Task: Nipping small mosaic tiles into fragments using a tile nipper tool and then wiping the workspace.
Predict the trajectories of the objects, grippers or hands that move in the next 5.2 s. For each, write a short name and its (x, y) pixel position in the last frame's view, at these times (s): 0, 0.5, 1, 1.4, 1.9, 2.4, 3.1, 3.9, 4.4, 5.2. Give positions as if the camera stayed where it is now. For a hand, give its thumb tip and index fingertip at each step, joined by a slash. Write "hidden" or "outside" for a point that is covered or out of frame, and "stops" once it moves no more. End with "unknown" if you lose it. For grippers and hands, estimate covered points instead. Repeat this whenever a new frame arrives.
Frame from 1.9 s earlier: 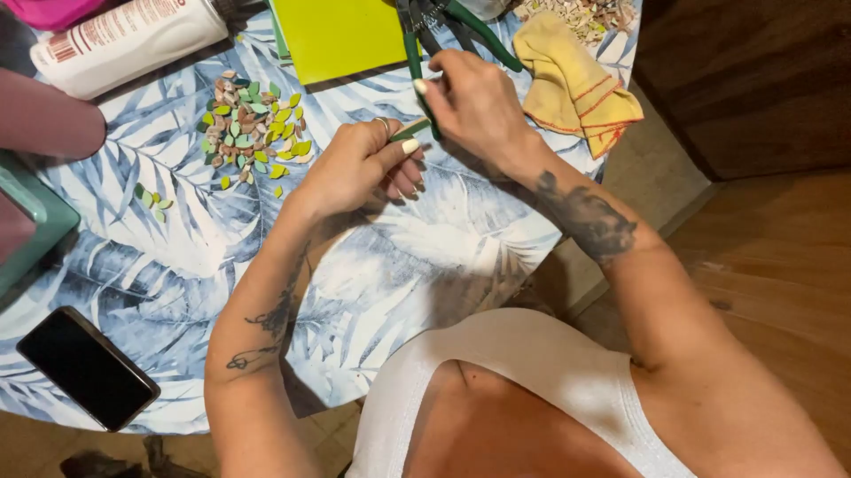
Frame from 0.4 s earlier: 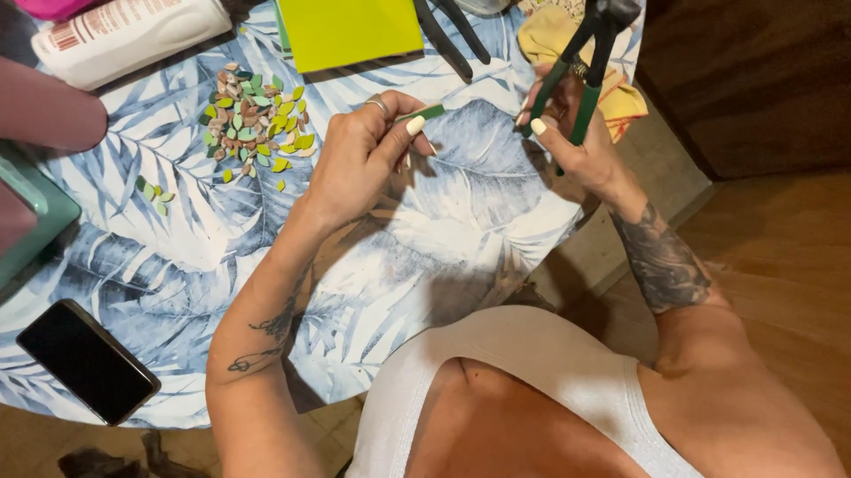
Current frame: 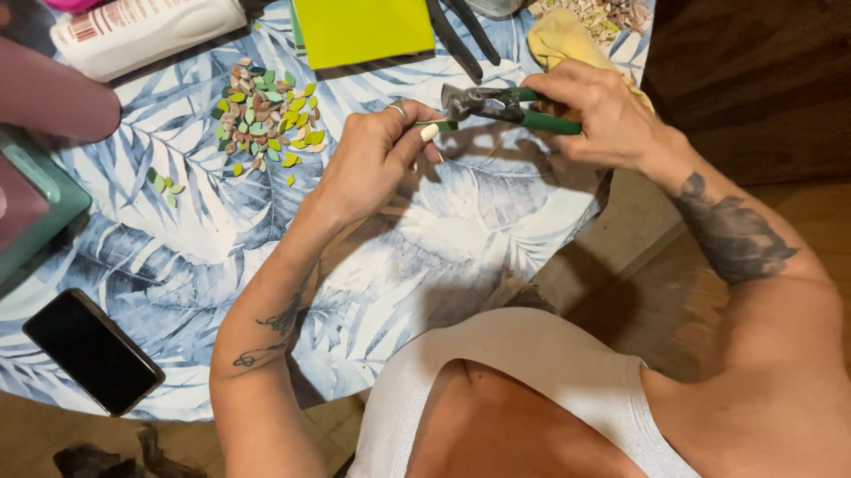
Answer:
green-handled tile nippers: (503, 106) (500, 112) (495, 115) (491, 115) (487, 116) (485, 116) (484, 119) (485, 121) (491, 106) (492, 113)
dark green tile piece: (439, 125) (430, 125) (427, 127) (426, 127) (423, 124) (428, 132) (427, 130) (428, 129) (421, 121) (409, 109)
left hand: (423, 130)/(442, 129) (418, 131)/(436, 137) (414, 135)/(429, 141) (414, 132)/(428, 140) (413, 128)/(430, 137) (416, 129)/(420, 140) (413, 126)/(419, 138) (410, 126)/(417, 132) (418, 129)/(421, 131) (403, 114)/(421, 102)
right hand: (551, 123)/(527, 81) (559, 127)/(523, 80) (555, 124)/(520, 87) (540, 132)/(528, 107) (530, 118)/(531, 117) (533, 130)/(515, 108) (531, 134)/(511, 109) (533, 138)/(518, 121) (526, 125)/(517, 111) (524, 140)/(513, 121)

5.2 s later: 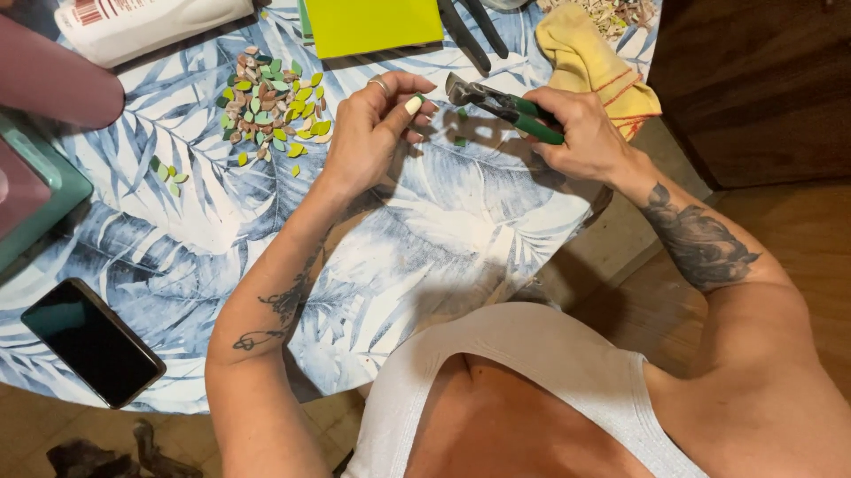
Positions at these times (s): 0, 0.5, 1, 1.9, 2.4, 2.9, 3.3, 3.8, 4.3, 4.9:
green-handled tile nippers: (500, 105) (499, 108) (497, 110) (492, 112) (495, 116) (491, 121) (491, 122) (493, 123) stops
dark green tile piece: (419, 98) (418, 93) (424, 90) (440, 99) (442, 107) (438, 114) (440, 116) (442, 116) (443, 120) (443, 124)
left hand: (412, 104)/(431, 91) (414, 95)/(413, 89) (417, 94)/(426, 80) (427, 102)/(435, 96) (425, 108)/(435, 98) (426, 109)/(427, 124) (429, 110)/(427, 129) (431, 116)/(436, 131) (436, 117)/(439, 143) (425, 129)/(426, 139)
right hand: (531, 133)/(521, 114) (532, 133)/(521, 115) (534, 135)/(520, 116) (528, 138)/(513, 109) (531, 133)/(517, 114) (530, 143)/(513, 117) (531, 147)/(516, 115) (533, 146)/(518, 126) (529, 147)/(522, 141) (526, 151)/(515, 118)

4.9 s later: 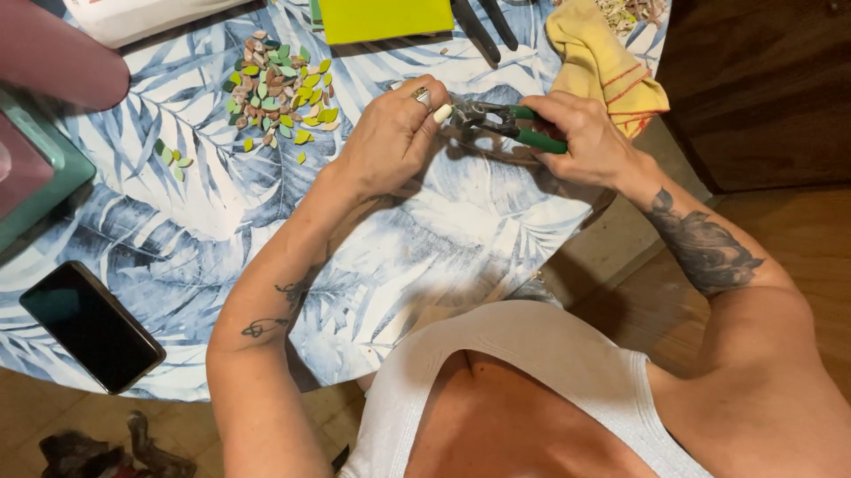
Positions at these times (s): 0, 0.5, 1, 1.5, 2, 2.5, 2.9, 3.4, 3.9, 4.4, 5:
green-handled tile nippers: (503, 121) (504, 126) (506, 130) (507, 131) (513, 120) (509, 131) stops
dark green tile piece: (452, 112) (453, 118) (456, 122) (457, 123) (459, 118) (459, 124) (457, 127) (459, 128) (461, 123) stops
left hand: (434, 116)/(435, 126) (433, 126)/(434, 128) (435, 128)/(436, 133) (436, 130)/(437, 135) (445, 121)/(445, 135) (445, 124)/(440, 136) (441, 125)/(440, 140) (447, 127)/(441, 142) (450, 121)/(442, 139) stops
right hand: (532, 143)/(522, 110) (537, 143)/(522, 116) (535, 146)/(525, 128) (540, 148)/(525, 126) (537, 136)/(527, 120) (541, 152)/(526, 113) (541, 151)/(524, 116) (536, 153)/(525, 129) stops

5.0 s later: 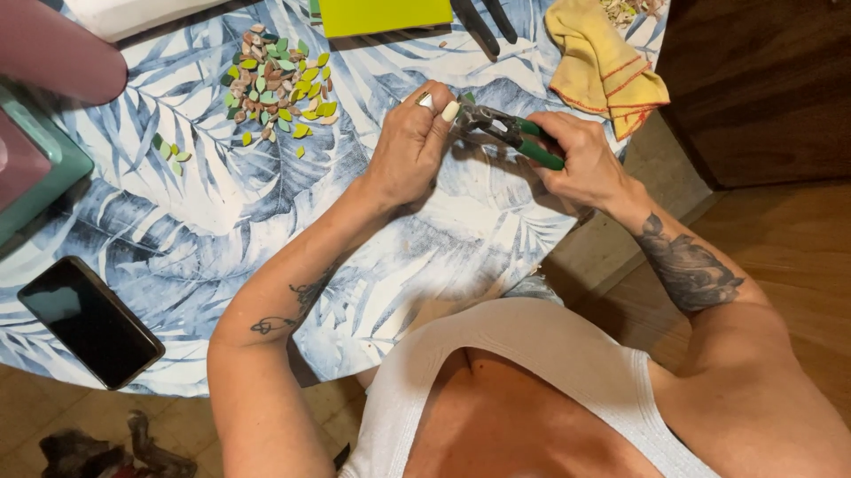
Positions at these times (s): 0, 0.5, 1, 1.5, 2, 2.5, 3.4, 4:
green-handled tile nippers: (505, 129) (501, 129) (502, 129) (505, 129) (509, 131) (530, 106) (499, 147) (498, 155)
left hand: (450, 107)/(446, 134) (445, 107)/(437, 137) (442, 105)/(435, 134) (448, 107)/(447, 134) (449, 111)/(447, 130) (454, 113)/(450, 134) (453, 92)/(463, 118) (464, 101)/(467, 124)
right hand: (536, 148)/(524, 126) (535, 149)/(520, 126) (533, 151)/(519, 127) (533, 147)/(519, 121) (535, 148)/(522, 126) (522, 141)/(516, 109) (480, 182)/(476, 144) (494, 190)/(483, 138)

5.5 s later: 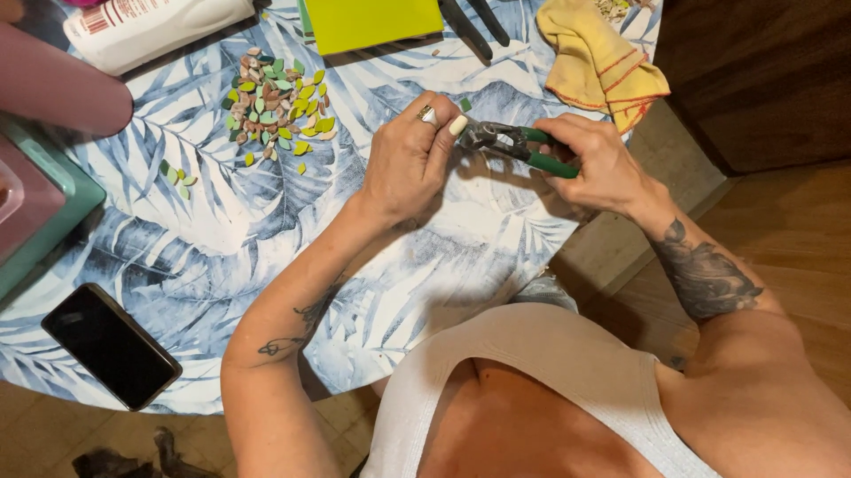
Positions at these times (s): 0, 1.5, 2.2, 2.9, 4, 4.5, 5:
left hand: (456, 119)/(457, 136) (458, 131)/(466, 147) (455, 130)/(464, 150) (460, 133)/(461, 148) (463, 136)/(464, 154) (461, 135)/(464, 157) (465, 141)/(463, 150)
right hand: (545, 168)/(532, 133) (546, 165)/(533, 143) (546, 166)/(531, 146) (546, 172)/(536, 143) (547, 172)/(535, 146) (547, 173)/(538, 156) (546, 170)/(535, 145)

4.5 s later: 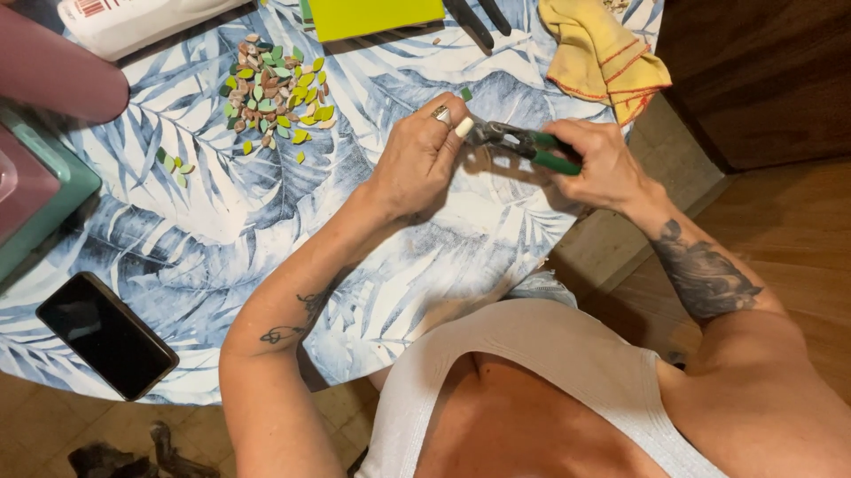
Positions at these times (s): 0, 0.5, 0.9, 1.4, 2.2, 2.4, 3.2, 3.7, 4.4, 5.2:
green-handled tile nippers: (521, 142) (523, 143) (522, 142) (521, 142) (522, 143) (523, 145) (570, 135) (566, 125) (560, 122) (549, 121)
left hand: (462, 122)/(465, 144) (466, 128)/(464, 138) (461, 125)/(465, 137) (459, 123)/(465, 140) (466, 124)/(467, 139) (461, 123)/(467, 142) (469, 122)/(479, 139) (468, 139)/(476, 139) (389, 97)/(381, 85) (466, 119)/(464, 105)
right hand: (548, 164)/(539, 147) (547, 160)/(536, 135) (551, 158)/(537, 138) (552, 161)/(541, 147) (547, 166)/(537, 141) (550, 161)/(539, 147) (520, 189)/(512, 151) (517, 184)/(510, 149) (517, 178)/(503, 150) (511, 172)/(499, 148)

